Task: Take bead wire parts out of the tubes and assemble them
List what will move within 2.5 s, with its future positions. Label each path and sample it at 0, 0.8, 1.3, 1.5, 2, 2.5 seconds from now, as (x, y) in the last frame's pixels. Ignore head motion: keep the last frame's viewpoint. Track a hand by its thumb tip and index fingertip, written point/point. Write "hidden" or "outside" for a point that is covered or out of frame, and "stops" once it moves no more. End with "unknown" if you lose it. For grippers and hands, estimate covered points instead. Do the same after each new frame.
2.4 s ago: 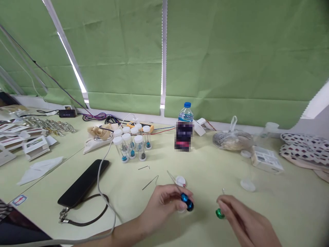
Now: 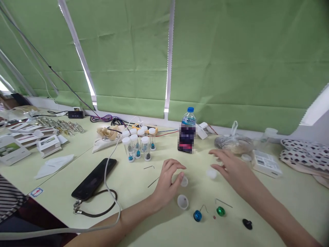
blue bead with wire and black base: (197, 215) (198, 214) (201, 199) (202, 198) (220, 158) (207, 157)
clear plastic tube with white base: (214, 166) (206, 166) (206, 166) (206, 166) (199, 168) (196, 162)
left hand: (183, 172)/(188, 171) (197, 175)/(202, 175) (201, 196)/(211, 195) (200, 194)/(211, 196) (209, 171)/(201, 155) (212, 163)/(212, 149)
right hand: (216, 163)/(211, 156) (205, 197)/(208, 215) (213, 170)/(211, 178) (209, 174)/(207, 181) (240, 147)/(236, 145) (233, 153)/(225, 150)

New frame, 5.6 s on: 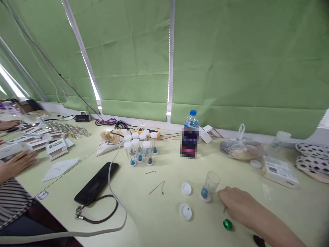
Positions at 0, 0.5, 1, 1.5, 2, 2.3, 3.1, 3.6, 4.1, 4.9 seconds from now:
white plastic tube cap: (187, 189) (187, 189) (187, 189) (187, 189) (187, 189) (187, 189) (187, 188) (187, 173) (221, 169) (214, 178)
small metal hex key: (225, 209) (221, 193) (217, 173) (216, 178) (215, 176) (214, 176) (208, 178) hidden hidden hidden
right hand: (235, 204)/(228, 209) (238, 182)/(237, 187) (221, 167)/(221, 170) (217, 169)/(218, 171) (219, 170)/(219, 171) (219, 171)/(220, 173) (214, 173)/(213, 178) (216, 170)/(215, 172) (221, 168)/(212, 158) (218, 179)/(206, 172)

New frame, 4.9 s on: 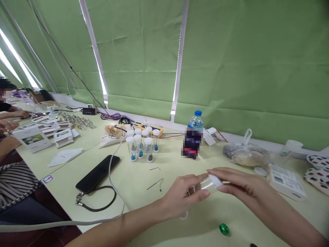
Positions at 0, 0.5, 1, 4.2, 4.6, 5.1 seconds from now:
clear plastic tube with white base: (203, 186) (203, 189) (219, 230) (138, 158) stops
clear plastic tube with white base: hidden hidden hidden hidden (275, 174) (207, 177)
white plastic tube cap: (215, 180) (215, 184) hidden (137, 148) stops
bent wire with small bead tip: (156, 183) (156, 183) (156, 183) (175, 188) (174, 188) (173, 182)
left hand: (211, 193)/(210, 175) (209, 193)/(214, 186) outside/(227, 207) (173, 179)/(175, 184) (174, 181)/(175, 185) (173, 177)/(176, 180)
right hand: (219, 182)/(206, 174) (217, 186)/(205, 177) (215, 190)/(206, 161) (296, 164)/(304, 154) (271, 159)/(271, 160) (212, 170)/(210, 165)

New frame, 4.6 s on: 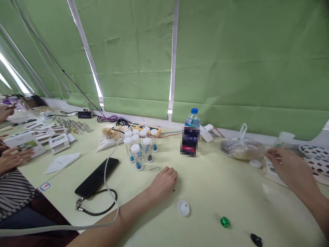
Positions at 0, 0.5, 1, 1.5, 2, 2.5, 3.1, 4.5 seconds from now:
green metallic bead: (225, 222) (225, 222) (225, 222) (225, 222) (207, 209) (205, 209) stops
clear plastic tube with white base: (269, 165) (205, 172) (194, 172) (194, 172) (194, 172) (170, 199) (202, 165) (199, 169)
bent wire with small bead tip: (174, 185) (173, 180) (179, 179) (179, 170) (174, 165) (173, 165) (167, 160) (210, 203)
left hand: (175, 179)/(176, 183) (173, 175)/(176, 178) (176, 179)/(179, 181) (176, 170)/(176, 172) (173, 164)/(173, 167) (172, 164)/(173, 167) (165, 158)/(166, 160) (156, 159)/(159, 163)
right hand: (265, 151)/(265, 152) (210, 166)/(208, 161) (210, 169)/(205, 162) (226, 194)/(225, 192) (212, 211)/(206, 213) (186, 195)/(174, 191) (200, 175)/(198, 170) (206, 198)/(207, 208)

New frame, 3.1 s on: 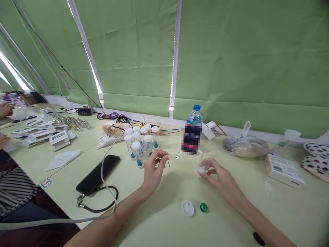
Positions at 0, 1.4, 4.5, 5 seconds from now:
white plastic tube cap: (188, 209) (188, 209) (193, 218) (193, 219)
bent wire with small bead tip: (169, 158) (213, 202) (206, 189) (206, 189)
left hand: (167, 156)/(167, 157) (157, 157)/(160, 161) (199, 243)/(195, 215) (200, 245)/(195, 217)
right hand: (202, 173)/(200, 168) (208, 196)/(210, 206) unknown

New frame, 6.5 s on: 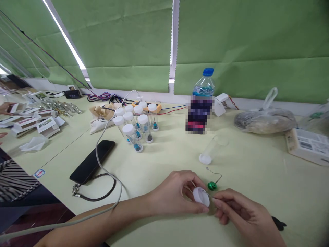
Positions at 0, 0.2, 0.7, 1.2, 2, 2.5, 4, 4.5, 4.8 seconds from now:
green metallic bead: (212, 186) (212, 186) (212, 187) (209, 187) (202, 189) (205, 186) (205, 191) stops
small metal hex key: (211, 197) (217, 194) (235, 195) (233, 193) (218, 196) (220, 197) (216, 196) (216, 198) (217, 200)
bent wire with small bead tip: (218, 174) (218, 174) (218, 174) (218, 195) (203, 169) (203, 165) (209, 173) (210, 176) (210, 178)
left hand: (211, 216)/(210, 195) (200, 205)/(205, 192) (211, 194)/(211, 186) (211, 194)/(214, 189) (213, 202)/(204, 188) (208, 189)/(212, 184) (214, 201)/(205, 191) (212, 201)/(207, 194) (212, 201)/(210, 193)
right hand: (215, 198)/(213, 203) (220, 200)/(220, 204) (236, 202)/(235, 207) (239, 204)/(236, 205) (229, 207)/(227, 206) (231, 209)/(229, 209) (229, 210)/(223, 207) (229, 214)/(223, 209) (227, 214)/(222, 212)

